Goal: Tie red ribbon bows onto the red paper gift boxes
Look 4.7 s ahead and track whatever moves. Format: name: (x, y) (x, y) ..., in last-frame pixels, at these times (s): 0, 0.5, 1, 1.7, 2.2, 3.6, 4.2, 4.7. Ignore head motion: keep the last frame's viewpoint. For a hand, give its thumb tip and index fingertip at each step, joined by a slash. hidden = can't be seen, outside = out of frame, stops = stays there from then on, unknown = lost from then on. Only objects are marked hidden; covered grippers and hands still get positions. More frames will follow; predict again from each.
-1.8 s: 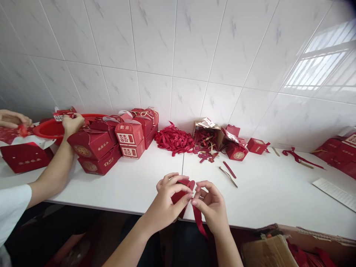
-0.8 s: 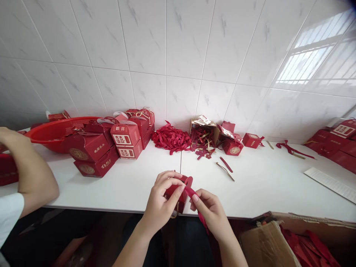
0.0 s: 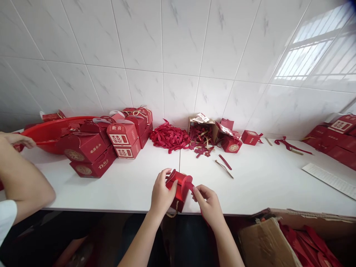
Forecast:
red gift box with rope handle: (180, 190) (180, 192) (180, 193) (179, 193) (180, 198) (181, 195) (182, 194) (184, 193)
red satin ribbon: (192, 188) (190, 192) (191, 198) (191, 191) (175, 184) (176, 181) (187, 185) (185, 184)
left hand: (175, 179)/(173, 170) (178, 184)/(184, 181) (177, 179)/(180, 179) (172, 174)/(169, 170) (165, 175)/(165, 177) (137, 181)/(137, 184) (172, 180)/(166, 192) (165, 182)/(163, 186)
right hand: (193, 187)/(193, 198) (189, 186)/(191, 199) (189, 183)/(187, 174) (261, 198)/(251, 202) (175, 179)/(177, 189) (211, 184)/(209, 182) (199, 184)/(198, 192) (205, 178)/(211, 195)

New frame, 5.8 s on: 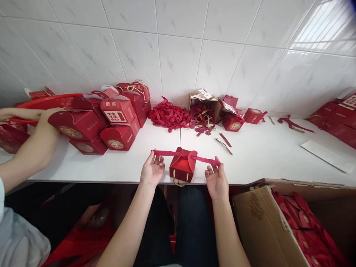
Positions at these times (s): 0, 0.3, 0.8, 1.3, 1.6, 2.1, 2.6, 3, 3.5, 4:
red satin ribbon: (186, 155) (187, 155) (186, 154) (190, 151) (191, 151) (186, 150) (186, 128) (180, 134) (182, 144) (180, 157)
left hand: (154, 151)/(156, 151) (150, 154)/(152, 153) (140, 140)/(136, 140) (166, 119)/(163, 115) (169, 113)/(166, 110) (179, 111)/(178, 109) (187, 127)/(183, 120) (182, 125)/(181, 124) (159, 137)/(158, 124) (161, 153)/(161, 149)
right hand: (222, 162)/(216, 158) (227, 162)/(222, 162) (226, 153)/(224, 154) (211, 124)/(210, 130) (214, 118)/(210, 122) (200, 111)/(198, 114) (192, 126)/(185, 128) (193, 133)/(178, 131) (221, 146)/(215, 150) (211, 153)/(211, 146)

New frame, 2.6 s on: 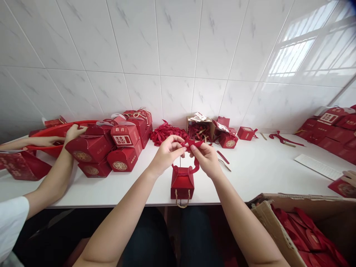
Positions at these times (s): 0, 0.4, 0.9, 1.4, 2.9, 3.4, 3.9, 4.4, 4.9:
red gift box with rope handle: (182, 183) (182, 183) (182, 183) (182, 183) (181, 182) (185, 190) (181, 196) (180, 196) (179, 193)
red satin ribbon: (187, 148) (182, 154) (184, 163) (182, 175) (183, 176) (185, 178) (184, 179) (183, 182) (182, 185)
left hand: (187, 148)/(184, 143) (183, 146)/(183, 146) (164, 157)/(163, 146) (165, 172)/(165, 169) (170, 180)/(165, 186) (174, 171)/(180, 178) (179, 182)/(188, 178) (181, 185)/(186, 188) (176, 186)/(173, 191)
right hand: (191, 147)/(186, 149) (193, 153)/(180, 152) (218, 163)/(213, 167) (211, 171)/(211, 164) (200, 174)/(201, 183) (194, 173)/(195, 179) (183, 181)/(184, 185) (185, 189)/(186, 189) (197, 185)/(197, 186)

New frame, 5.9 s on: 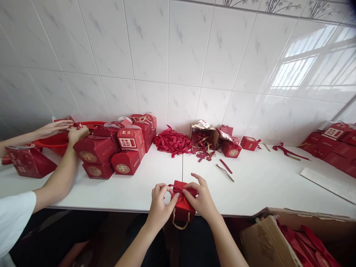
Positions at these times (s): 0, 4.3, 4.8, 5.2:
red gift box with rope handle: (182, 202) hidden hidden (272, 154)
right hand: (186, 191)/(184, 190) (203, 187)/(210, 179) stops

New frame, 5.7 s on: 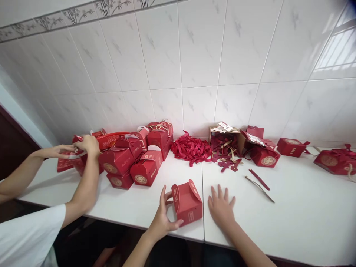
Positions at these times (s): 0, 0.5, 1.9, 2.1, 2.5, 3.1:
light red gift box with printed characters: (187, 204) (189, 198) (188, 189) (188, 188) (194, 189) (194, 189)
red satin ribbon: hidden hidden (225, 181) (225, 181) (213, 160) (208, 159)
left hand: (183, 217)/(166, 185) (182, 214)/(166, 183) (184, 202)/(180, 189) (183, 201)/(181, 192) (181, 165)/(186, 160) (180, 164)/(182, 161)
right hand: (211, 196)/(212, 186) (197, 168)/(200, 162) (217, 206)/(221, 195) (214, 197)/(214, 187) (206, 169)/(203, 168) (210, 165)/(208, 166)

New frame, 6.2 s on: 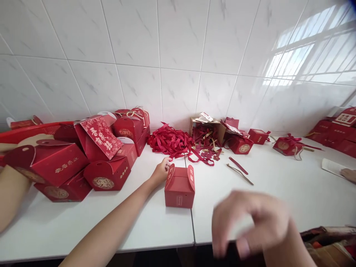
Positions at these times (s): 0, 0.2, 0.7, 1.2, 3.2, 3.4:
light red gift box with printed characters: (180, 187) (180, 187) (180, 187) (180, 187) hidden (180, 178)
red satin ribbon: (195, 157) (193, 154) (185, 154) (195, 148) (192, 154) (191, 153)

